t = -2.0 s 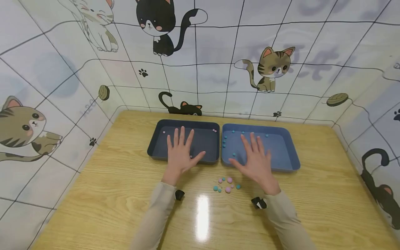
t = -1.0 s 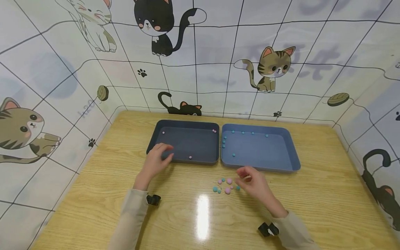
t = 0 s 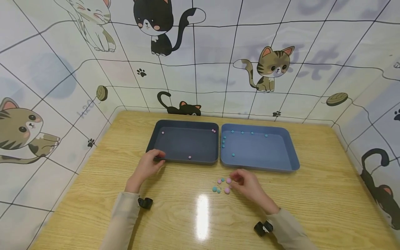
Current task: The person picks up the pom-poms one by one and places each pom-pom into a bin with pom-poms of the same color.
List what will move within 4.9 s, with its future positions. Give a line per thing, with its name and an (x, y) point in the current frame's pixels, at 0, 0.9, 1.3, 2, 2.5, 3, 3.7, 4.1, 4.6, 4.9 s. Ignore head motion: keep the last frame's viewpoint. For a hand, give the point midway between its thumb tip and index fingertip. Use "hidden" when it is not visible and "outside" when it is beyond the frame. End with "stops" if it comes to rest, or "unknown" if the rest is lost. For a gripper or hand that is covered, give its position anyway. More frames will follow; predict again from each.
large pink pom-pom: (229, 181) (229, 180) (225, 176) (217, 164) (211, 156) (206, 151) (199, 146) (197, 145) (196, 142) (182, 152)
right hand: (232, 181) (230, 181) (226, 177) (219, 165) (213, 157) (208, 151) (201, 146) (198, 144) (197, 141) (200, 140)

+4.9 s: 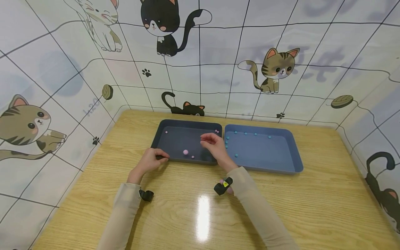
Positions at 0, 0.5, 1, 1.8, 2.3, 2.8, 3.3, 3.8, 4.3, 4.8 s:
large pink pom-pom: (230, 190) (230, 190) (230, 190) (230, 190) (230, 190) (229, 190) (229, 189) (227, 182) (220, 166) (212, 155)
right hand: (203, 140) (208, 143) (215, 152) (226, 173) (229, 184) (229, 187) (229, 188) (227, 181) (221, 164) (213, 153)

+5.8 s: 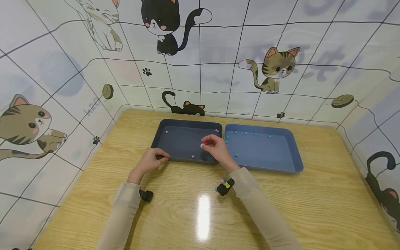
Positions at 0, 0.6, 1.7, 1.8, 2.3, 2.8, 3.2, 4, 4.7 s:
large pink pom-pom: (202, 146) (196, 156) stops
medium pink pom-pom: (222, 181) (222, 181) (222, 181) (222, 181) (222, 181) (222, 182) (223, 180) (221, 166) (215, 151)
right hand: (204, 143) (208, 143) (223, 174) (223, 176) (222, 180) (222, 181) (223, 181) (222, 165) (216, 150)

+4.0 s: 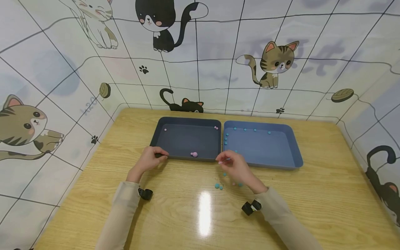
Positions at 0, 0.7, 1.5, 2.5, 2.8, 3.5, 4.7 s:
medium pink pom-pom: (220, 163) (214, 149) (204, 139) (202, 153) stops
right hand: (221, 162) (215, 147) (206, 137) (207, 138) (210, 140) (220, 156) (231, 181)

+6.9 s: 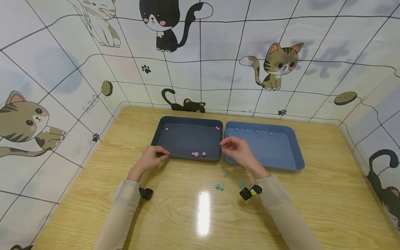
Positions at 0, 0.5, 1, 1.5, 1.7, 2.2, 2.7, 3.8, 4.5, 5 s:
small pink pom-pom: (221, 146) (213, 140) (205, 131) (202, 127) (201, 126) (187, 147) stops
left hand: (171, 156) (171, 156) (171, 156) (171, 156) (171, 156) (171, 156) (172, 156) (183, 152) (198, 155) (211, 158)
right hand: (224, 148) (216, 140) (208, 133) (205, 127) (204, 126) (206, 126) (218, 134) (257, 157) (270, 163) (274, 165)

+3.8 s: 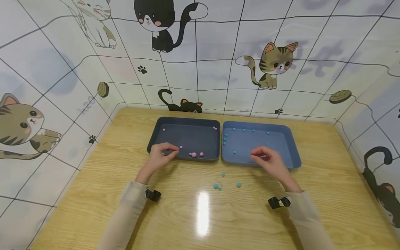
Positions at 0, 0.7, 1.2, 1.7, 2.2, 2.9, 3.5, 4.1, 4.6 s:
large teal pom-pom: (216, 186) (216, 186) (216, 186) (216, 186) (216, 186) (217, 184) (227, 168) (238, 151) (248, 144)
left hand: (181, 152) (195, 155) (208, 158) (220, 169) (223, 184) (222, 186) (232, 168) (242, 152) (253, 145)
right hand: (254, 156) (266, 162) (271, 164) stops

